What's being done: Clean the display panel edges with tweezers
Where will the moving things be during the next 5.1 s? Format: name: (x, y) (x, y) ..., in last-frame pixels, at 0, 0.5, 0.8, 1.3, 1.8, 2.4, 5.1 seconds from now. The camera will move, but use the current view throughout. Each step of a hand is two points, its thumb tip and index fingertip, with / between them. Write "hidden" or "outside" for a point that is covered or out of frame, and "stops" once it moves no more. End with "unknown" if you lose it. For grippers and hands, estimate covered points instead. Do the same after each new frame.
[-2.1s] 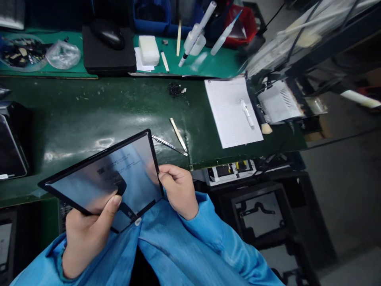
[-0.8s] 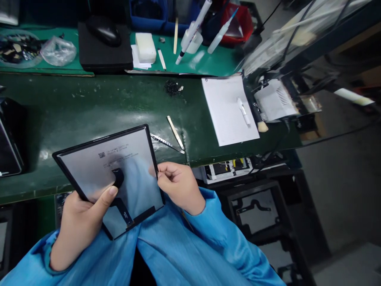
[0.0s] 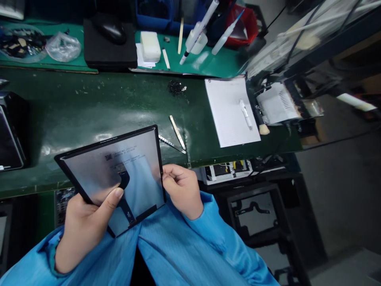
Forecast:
metal tweezers: (170, 144) (170, 144) (170, 144) (170, 144) (170, 144) (170, 144) (153, 173)
right hand: (163, 177)/(158, 180) (162, 176)/(157, 179) (161, 175)/(156, 178) (162, 174)/(156, 178) (163, 175)/(155, 175) (162, 174)/(155, 176) (160, 173)/(149, 169)

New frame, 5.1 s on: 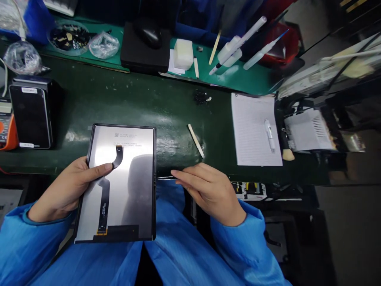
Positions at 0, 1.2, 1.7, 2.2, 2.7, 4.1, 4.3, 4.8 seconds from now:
metal tweezers: (170, 178) (165, 189) (163, 192) (162, 194) (163, 194) (167, 193) stops
right hand: (179, 180)/(168, 173) (182, 187)/(167, 183) (180, 188)/(166, 185) (180, 191)/(166, 187) (178, 192)/(165, 187) (170, 195)/(164, 186) (169, 196)/(167, 192) (170, 194)/(168, 190)

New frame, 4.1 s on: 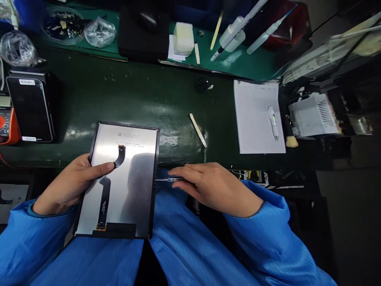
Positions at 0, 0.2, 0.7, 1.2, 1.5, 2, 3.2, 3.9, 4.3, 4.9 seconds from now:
display panel with flex cable: (120, 180) (120, 180) (123, 178) (123, 177) (124, 177) (124, 176) (126, 175) (124, 173) (125, 170) (125, 166)
metal tweezers: (171, 180) (171, 179) (172, 179) (172, 177) (174, 179) (172, 177) (172, 177) (174, 175) (173, 173) (173, 170)
left hand: (119, 166)/(115, 163) (119, 166)/(116, 161) (122, 164)/(118, 159) (121, 162)/(117, 157) (122, 161)/(118, 158) (121, 162)/(118, 158) (125, 160)/(120, 157) (124, 158)/(117, 153) unknown
right hand: (174, 182)/(168, 174) (174, 182)/(171, 179) (175, 181)/(172, 178) (175, 179)/(171, 176) (175, 181)/(171, 178) (174, 181)/(171, 178) (173, 180)/(168, 175) (174, 178)/(170, 174) (172, 176)/(168, 170) (175, 173)/(170, 170)

